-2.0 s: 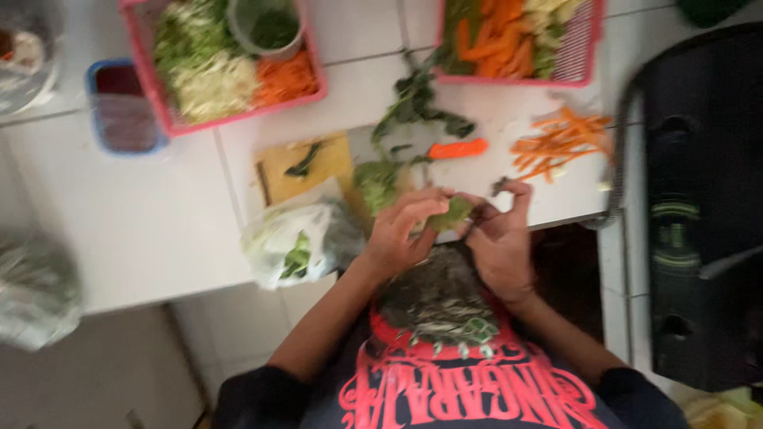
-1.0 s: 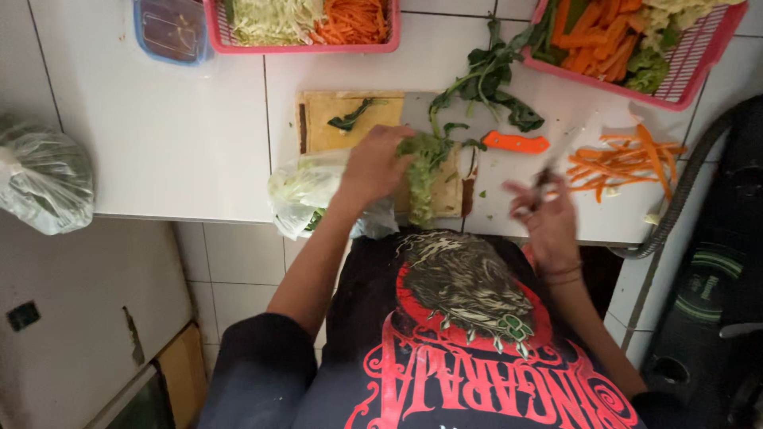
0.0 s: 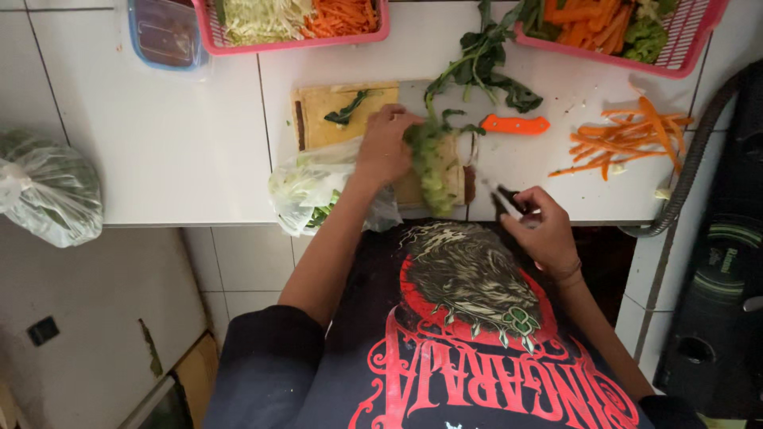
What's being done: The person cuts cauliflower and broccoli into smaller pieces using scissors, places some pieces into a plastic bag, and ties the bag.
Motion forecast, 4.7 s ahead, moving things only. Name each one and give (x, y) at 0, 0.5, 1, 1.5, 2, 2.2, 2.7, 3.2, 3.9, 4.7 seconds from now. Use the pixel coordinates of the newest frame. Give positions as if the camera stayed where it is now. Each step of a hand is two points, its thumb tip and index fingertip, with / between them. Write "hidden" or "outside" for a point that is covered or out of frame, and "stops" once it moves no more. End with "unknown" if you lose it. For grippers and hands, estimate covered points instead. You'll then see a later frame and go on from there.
black-handled scissors: (505, 199) (465, 191) (459, 183) (457, 189) (486, 170) (500, 159) (563, 178) (590, 245) (523, 243) (549, 229)
broccoli stalk: (430, 167) (425, 177) (422, 175) (427, 184) (419, 188) (431, 190) stops
leafy broccoli floret: hidden hidden hidden hidden hidden (401, 130) (470, 133) (489, 178) (484, 188) (496, 160)
left hand: (408, 148)/(425, 119) (408, 147)/(409, 135) (405, 152)/(411, 142) (413, 149)/(416, 144) (401, 159)/(410, 131) (416, 147)/(413, 113) (466, 188)/(449, 106) (488, 234)/(470, 149) (492, 244)/(468, 162) (513, 192)/(490, 138)
right hand: (504, 216)/(517, 203) (478, 218)/(495, 198) (469, 209)/(488, 190) (468, 206)/(481, 195) (493, 188)/(511, 186) (501, 179)/(517, 180) (544, 207)/(549, 203) (567, 314)/(552, 250) (527, 283)/(553, 259) (555, 266)/(574, 255)

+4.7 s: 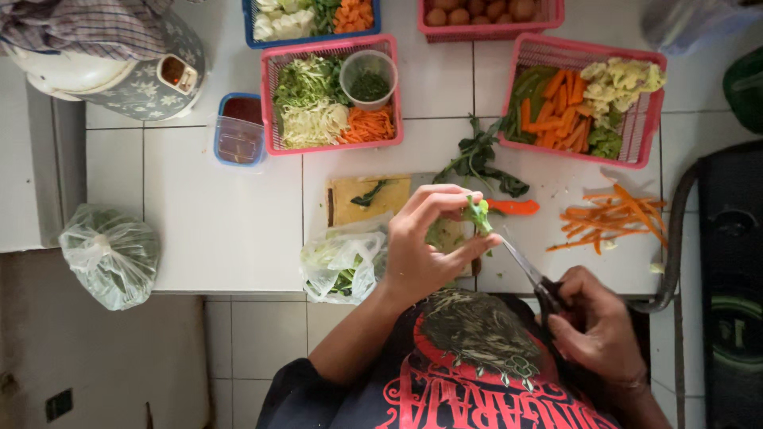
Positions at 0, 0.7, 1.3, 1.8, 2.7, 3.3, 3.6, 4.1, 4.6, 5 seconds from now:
black-handled scissors: (539, 282) (535, 285) (588, 239) (545, 235) (661, 166) (477, 264) (477, 259) (469, 257) (471, 263) (556, 267)
broccoli stalk: (444, 234) (444, 234) (444, 234) (444, 234) (444, 234) (434, 242) (435, 242) (433, 254) (435, 256) (441, 223)
leafy broccoli floret: (478, 216) (496, 217) (522, 257) (502, 257) (629, 164) hidden hidden hidden hidden hidden
left hand: (494, 239)/(472, 200) (500, 237)/(500, 200) (513, 274)/(528, 243) (499, 278)/(508, 244) (434, 227)/(435, 204) (423, 222)/(427, 204) (423, 223)/(428, 206) (438, 216)/(435, 212) (438, 226)/(435, 212) (539, 183)/(534, 179)
right hand: (549, 315)/(564, 304) (546, 314)/(566, 312) (557, 266)/(581, 246) (537, 259)/(558, 245) (666, 169)/(654, 168) (493, 278)/(499, 272) (487, 275)/(494, 271) (477, 275)/(492, 273) (482, 278)/(494, 280) (561, 278)/(561, 293)

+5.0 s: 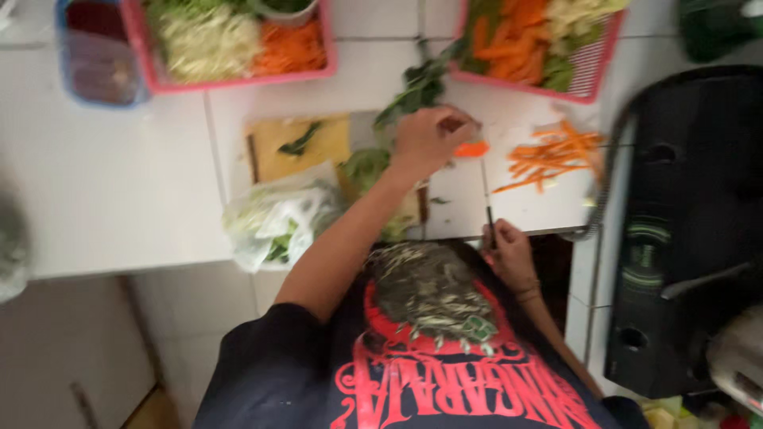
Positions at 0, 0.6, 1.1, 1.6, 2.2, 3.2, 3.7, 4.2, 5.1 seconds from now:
black-handled scissors: (489, 214) (432, 230) (395, 209) (381, 209) (374, 207) (499, 198) (554, 194) (454, 212) (408, 208)
broccoli stalk: (372, 179) (367, 200) (366, 203) (369, 211) (369, 214) (391, 175) (379, 188) (363, 203) (375, 203)
left hand: (475, 131)/(470, 125) (352, 166)/(342, 155) (349, 177)/(344, 164) (350, 177)/(344, 168) (352, 176)/(343, 169) (537, 76)/(528, 50) (369, 183)/(345, 160) (354, 171)/(338, 176) (369, 185)/(350, 181)
right hand: (493, 226)/(493, 240) (442, 249)/(457, 245) (407, 231)/(424, 216) (392, 227)/(410, 209) (387, 222)/(398, 210) (527, 269)/(536, 276) (556, 215)/(570, 217) (466, 235)/(479, 235) (424, 231)/(442, 218)

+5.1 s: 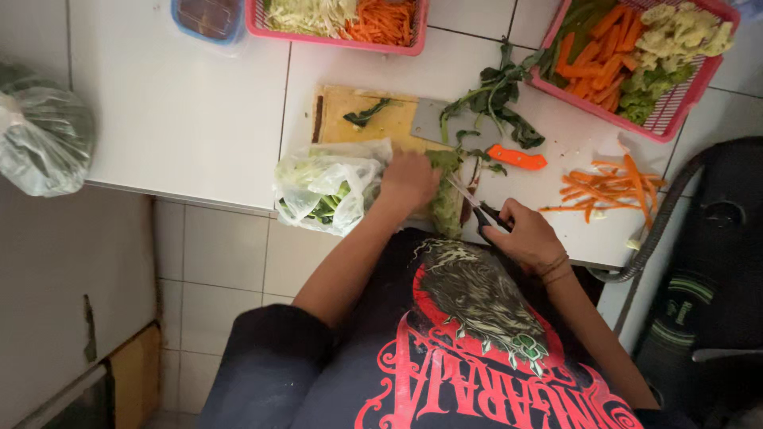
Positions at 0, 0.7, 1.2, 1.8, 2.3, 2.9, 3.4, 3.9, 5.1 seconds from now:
black-handled scissors: (477, 206) (513, 222) (476, 206) (469, 201) (471, 200) (465, 196) (461, 199) (457, 192) (504, 227)
left hand: (441, 175)/(423, 166) (426, 172)/(452, 145) (425, 181)/(430, 178) (428, 166)/(423, 151) (428, 163)/(425, 153) (433, 171)/(428, 162) (433, 173)/(426, 170) (432, 176)/(426, 162) (419, 169)/(418, 154)
right hand: (488, 232)/(508, 224) (519, 249)/(539, 245) (486, 234)/(504, 217) (477, 226)/(498, 203) (476, 225)/(499, 203) (476, 218)/(494, 195) (473, 218)/(486, 202) (476, 213)/(480, 204) (509, 250)/(526, 249)

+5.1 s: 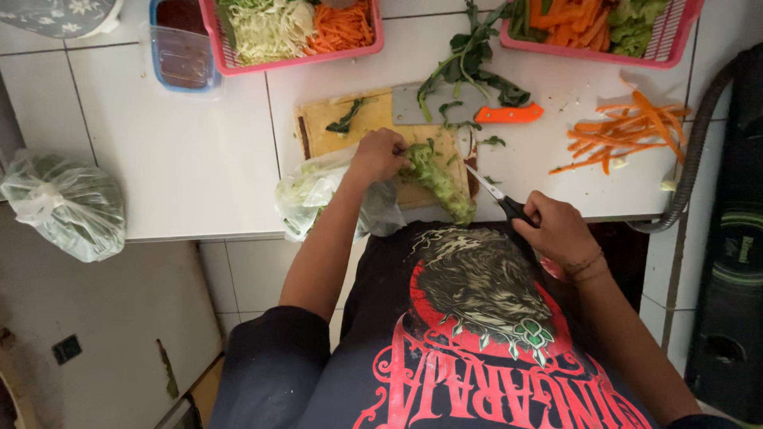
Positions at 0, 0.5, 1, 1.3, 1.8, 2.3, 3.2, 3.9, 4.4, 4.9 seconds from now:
black-handled scissors: (504, 201) (476, 200) (495, 183) (487, 185) (504, 176) stops
broccoli stalk: (438, 181) (432, 176) (414, 166) (414, 166) (414, 166) (414, 166) (414, 166) (414, 166) (414, 166) (397, 173)
pale green broccoli floret: hidden hidden (382, 99) (433, 121) (567, 147) (629, 146) (614, 97) (667, 52) hidden hidden
left hand: (408, 165)/(404, 151) (389, 152)/(394, 139) (367, 94)/(380, 87) (413, 123)/(430, 96) (564, 171)/(580, 117) (610, 145)/(627, 125) (607, 99)/(604, 86) (672, 62)/(662, 43) (674, 43)/(677, 9) (417, 169)/(386, 154)
right hand: (514, 223)/(532, 218) (477, 211)/(485, 209) (501, 203)/(512, 201) (497, 203)/(513, 197) (588, 163)/(612, 151) (709, 155)/(734, 124) (690, 51)/(708, 30) (751, 39)/outside (723, 84)/(738, 63) (530, 195)/(527, 185)

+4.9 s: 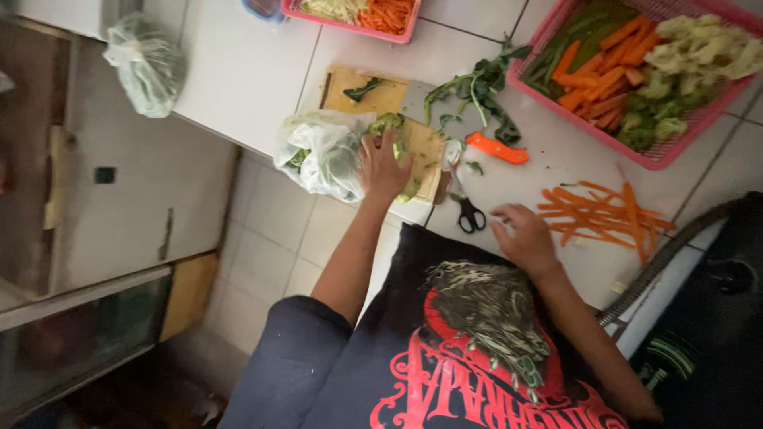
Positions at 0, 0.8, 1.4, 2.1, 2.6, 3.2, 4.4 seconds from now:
black-handled scissors: (465, 205) (511, 230) (514, 239) (488, 228) (484, 224) (469, 205) (515, 208)
broccoli stalk: (397, 153) (443, 156) (460, 161) (454, 169) (452, 172) (438, 156) (417, 123)
left hand: (416, 158)/(396, 132) (443, 163)/(441, 130) (478, 178)/(455, 149) (466, 193)/(448, 159) (462, 195)/(449, 159) (446, 188)/(438, 141) (460, 178)/(466, 163)
right hand: (494, 225)/(497, 216) (517, 247)/(529, 238) (517, 277)/(531, 266) (488, 249)/(489, 249) (483, 242)/(485, 251) (469, 217)/(477, 230) (513, 222)/(519, 216)

